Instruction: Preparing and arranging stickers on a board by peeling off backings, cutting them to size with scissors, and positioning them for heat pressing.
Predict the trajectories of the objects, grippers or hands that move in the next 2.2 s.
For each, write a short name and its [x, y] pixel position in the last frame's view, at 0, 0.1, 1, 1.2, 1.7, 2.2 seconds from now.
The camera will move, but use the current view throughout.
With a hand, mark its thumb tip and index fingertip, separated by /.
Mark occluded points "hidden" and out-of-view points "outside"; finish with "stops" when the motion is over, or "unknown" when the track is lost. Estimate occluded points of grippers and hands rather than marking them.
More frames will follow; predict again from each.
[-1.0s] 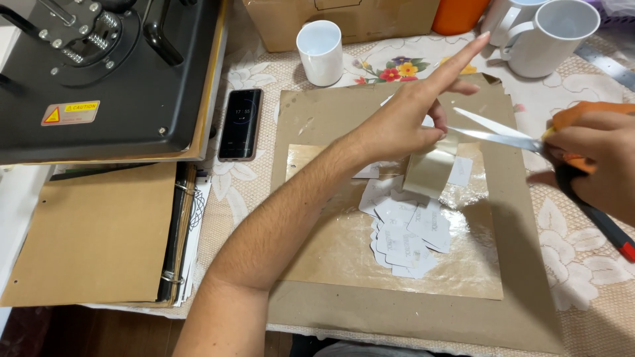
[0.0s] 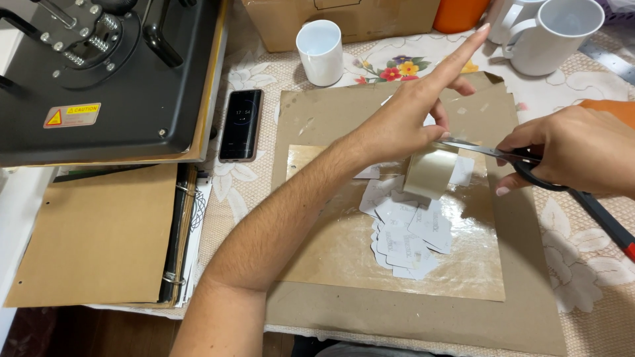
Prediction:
black-handled scissors: [508, 156] [508, 157] [467, 144] stops
roll of clear packing tape: [430, 172] [430, 172] [431, 146] stops
small piece of clear tape: hidden hidden [378, 191] [358, 184] [341, 42] [341, 49]
left hand: [441, 129]/[481, 32] [436, 127]/[479, 32] [338, 244]/[275, 131] [324, 240]/[253, 139] [273, 194]/[198, 156] [273, 198]/[210, 161]
right hand: [500, 189]/[504, 162] [501, 190]/[509, 163] [393, 200]/[381, 179] [369, 187]/[369, 187] [341, 43]/[350, 49] [343, 50]/[353, 52]

